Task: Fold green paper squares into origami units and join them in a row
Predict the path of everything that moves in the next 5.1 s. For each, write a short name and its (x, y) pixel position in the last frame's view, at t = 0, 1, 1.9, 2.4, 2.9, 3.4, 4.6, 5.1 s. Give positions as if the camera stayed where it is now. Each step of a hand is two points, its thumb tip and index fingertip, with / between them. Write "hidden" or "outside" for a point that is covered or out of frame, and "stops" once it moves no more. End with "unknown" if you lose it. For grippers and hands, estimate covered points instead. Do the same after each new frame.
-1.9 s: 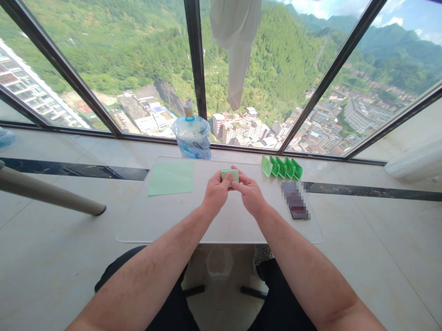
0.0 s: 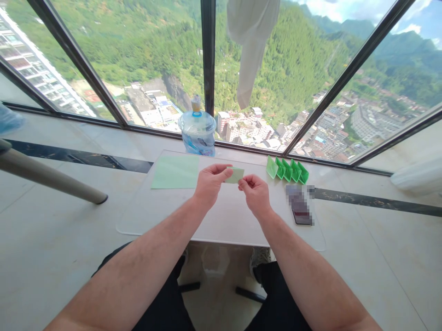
light green folded origami unit: (234, 176) (233, 177) (235, 191) (239, 194) (241, 188) (242, 186) (238, 187) (236, 188)
left hand: (235, 169)/(232, 167) (235, 170)/(230, 171) (243, 185)/(235, 185) (242, 186)/(238, 187) (244, 184)/(238, 186) (241, 181)/(237, 188) (241, 182)/(240, 184) (238, 181)/(238, 183)

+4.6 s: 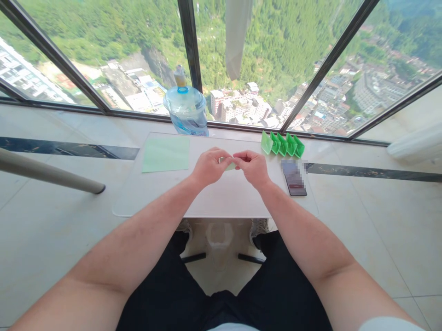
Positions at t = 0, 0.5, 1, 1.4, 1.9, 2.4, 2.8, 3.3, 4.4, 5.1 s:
light green folded origami unit: (229, 164) (227, 165) (227, 162) (227, 162) (227, 163) (221, 153) (227, 163) (231, 164) (228, 166) (227, 161)
left hand: (231, 159)/(232, 160) (229, 157)/(229, 160) (228, 152)/(226, 157) (229, 155)/(231, 156) (230, 153)/(229, 156) (213, 137)/(212, 140) (230, 149)/(230, 153) (232, 163)/(233, 160) (227, 163)/(227, 160) (225, 159)/(225, 155)
right hand: (232, 159)/(233, 157) (231, 158)/(235, 162) (233, 156)/(235, 162) (233, 155)/(236, 160) (235, 154)/(238, 159) (233, 158)/(236, 163) (229, 164)/(231, 160) (233, 161)/(236, 162) (233, 165)/(233, 168) (233, 163)/(231, 165)

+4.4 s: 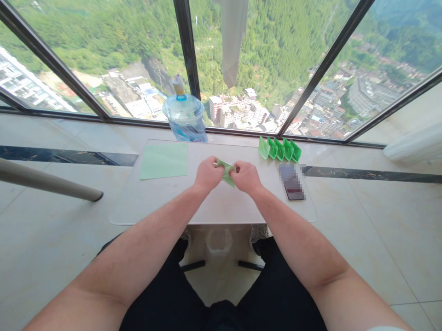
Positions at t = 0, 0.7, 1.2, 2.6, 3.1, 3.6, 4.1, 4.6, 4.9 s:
light green folded origami unit: (227, 172) (225, 167) (228, 166) (229, 163) (228, 163) (230, 166) stops
left hand: (225, 169)/(225, 166) (223, 165)/(224, 161) (227, 164)/(224, 163) (222, 161)/(223, 154) (219, 167)/(222, 158) (227, 166)/(218, 163) (229, 169)/(225, 167) (227, 170)/(226, 171) (230, 170)/(227, 171)
right hand: (231, 171)/(231, 174) (231, 169)/(229, 171) (234, 168)/(232, 166) (237, 164)/(232, 154) (240, 166)/(234, 160) (237, 166)/(239, 166) (233, 171)/(232, 165) (232, 171)/(232, 169) (231, 169)/(230, 169)

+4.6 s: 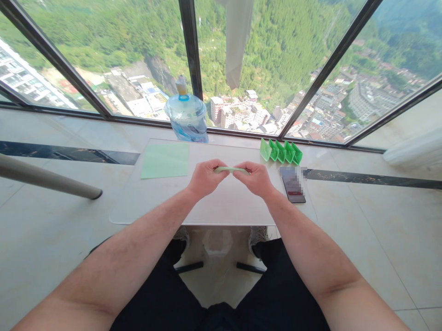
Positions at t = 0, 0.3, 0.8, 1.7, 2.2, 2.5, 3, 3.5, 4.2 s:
right hand: (234, 172)/(233, 171) (233, 171)/(232, 171) (233, 172)/(232, 171) (236, 170)/(236, 170) (238, 168)/(238, 170) (241, 165)/(240, 167) (238, 168)/(237, 173) (234, 172)/(236, 176) (233, 178)/(233, 158)

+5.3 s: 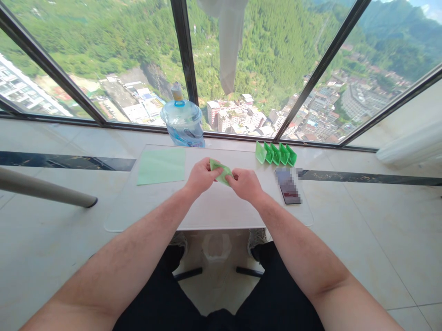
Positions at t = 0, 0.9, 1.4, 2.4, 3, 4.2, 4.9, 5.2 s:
light green folded origami unit: (221, 172) (215, 166) (219, 163) (252, 152) stops
left hand: (225, 169)/(220, 167) (218, 163)/(215, 165) (219, 160)/(218, 160) (222, 169)/(220, 166) (227, 171)/(223, 168) (221, 171)/(220, 169) (171, 176)/(172, 169) (171, 176)/(171, 170)
right hand: (227, 177)/(234, 185) (225, 183)/(224, 184) (230, 176)/(229, 178) (253, 162)/(254, 165) (249, 162)/(251, 165) (238, 162)/(239, 166) (178, 167)/(183, 167) (177, 165)/(180, 165)

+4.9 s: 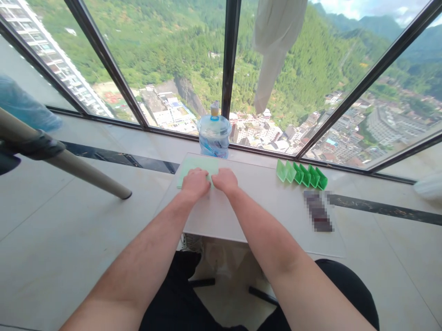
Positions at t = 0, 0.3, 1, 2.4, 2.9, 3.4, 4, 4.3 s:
light green paper sheet: (198, 170) (198, 170) (200, 172) (262, 179) (261, 175) stops
left hand: (208, 183)/(208, 176) (209, 183)/(208, 177) (211, 184)/(201, 173) (250, 180)/(245, 178) (247, 180)/(245, 178) (252, 173)/(246, 173) stops
right hand: (215, 175)/(217, 175) (214, 173)/(215, 173) (215, 167)/(215, 162) (277, 186)/(281, 190) (274, 190)/(270, 183) (275, 183)/(273, 184) (276, 182)/(278, 188) (275, 182)/(278, 188)

